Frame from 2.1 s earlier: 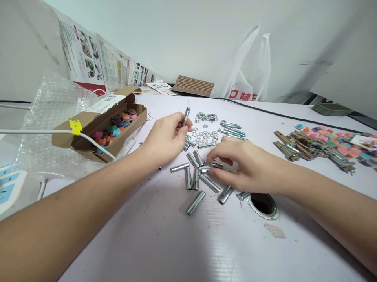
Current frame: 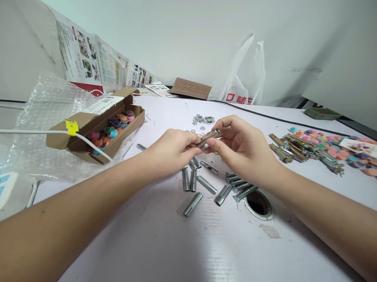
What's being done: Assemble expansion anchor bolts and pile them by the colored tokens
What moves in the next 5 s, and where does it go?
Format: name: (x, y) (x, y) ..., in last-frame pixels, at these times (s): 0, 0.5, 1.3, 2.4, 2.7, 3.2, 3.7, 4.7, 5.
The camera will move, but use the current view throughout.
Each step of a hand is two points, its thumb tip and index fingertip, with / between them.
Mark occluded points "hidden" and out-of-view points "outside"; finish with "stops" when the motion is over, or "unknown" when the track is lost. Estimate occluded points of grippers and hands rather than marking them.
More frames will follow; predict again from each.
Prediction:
steel anchor bolt: (200, 143) (185, 126) (176, 127) (177, 125) (178, 126) (180, 126) (189, 135) (187, 128) (184, 126)
steel expansion sleeve: (209, 138) (185, 126) (177, 130) (177, 127) (178, 129) (180, 129) (189, 135) (188, 130) (184, 128)
flat steel washer: hidden hidden hidden hidden (199, 137) (200, 139) (189, 123) (187, 122) (184, 120)
left hand: (203, 149)/(200, 156) (204, 137)/(201, 136) (189, 139)/(187, 143) (190, 138)/(186, 136) (189, 138)/(187, 135) (190, 139)/(188, 136) (194, 144)/(193, 148) (198, 142)/(197, 141) (196, 141)/(196, 138)
right hand: (208, 142)/(214, 132) (203, 94)/(204, 102) (197, 119)/(203, 117) (201, 138)/(201, 138) (201, 138)/(205, 142) (203, 140)/(206, 142) (187, 115)/(205, 129) (198, 118)/(206, 123) (200, 136)/(203, 136)

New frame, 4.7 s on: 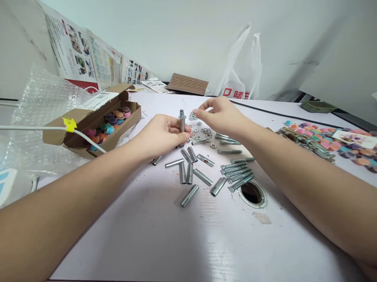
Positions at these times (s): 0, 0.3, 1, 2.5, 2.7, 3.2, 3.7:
small spring washer: hidden hidden (197, 131) (193, 114) (185, 119) stops
left hand: (193, 137)/(193, 135) (191, 135)/(191, 133) (190, 137)/(190, 136) (191, 139)/(190, 139) (189, 139)/(188, 141) (189, 139)/(187, 142) (187, 137)/(185, 140)
right hand: (193, 112)/(201, 118) (196, 131)/(199, 131) (200, 132)/(205, 137) (193, 117)/(211, 119) (186, 121)/(209, 122) (185, 116)/(210, 120) (183, 114)/(208, 120)

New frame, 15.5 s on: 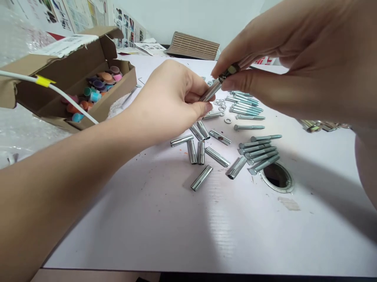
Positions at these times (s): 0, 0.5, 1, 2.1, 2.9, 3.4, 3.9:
steel anchor bolt: (212, 91) (214, 87) (211, 95) (206, 89) (214, 80) (219, 74) (214, 86)
steel expansion sleeve: (211, 91) (214, 87) (211, 95) (206, 89) (215, 80) (220, 74) (214, 86)
steel hex nut: (232, 70) hidden hidden (224, 83) hidden hidden hidden
left hand: (213, 110)/(213, 111) (209, 104)/(205, 107) (205, 104)/(187, 116) (194, 97)/(188, 107) unknown

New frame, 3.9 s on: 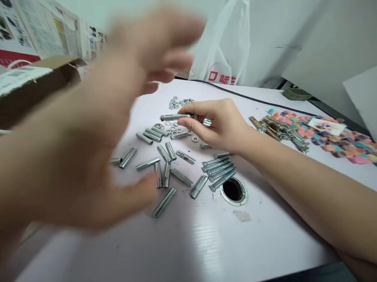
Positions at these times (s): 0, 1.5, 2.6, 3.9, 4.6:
steel anchor bolt: (175, 118) (173, 111) (170, 111) (176, 108) (175, 114)
steel expansion sleeve: (176, 118) (172, 111) (170, 111) (175, 108) (175, 114)
small spring washer: hidden (187, 107) (184, 106) (186, 99) (185, 108)
steel hex nut: hidden (191, 105) (188, 104) (188, 96) (188, 107)
left hand: (167, 145)/(171, 67) (160, 119)/(146, 134) (158, 117)/(142, 130) (171, 110)/(157, 143) (169, 117)/(154, 141)
right hand: (183, 122)/(182, 122) (191, 114)/(182, 111) (192, 100)/(193, 119) (188, 82)/(188, 111) (189, 111)/(187, 109)

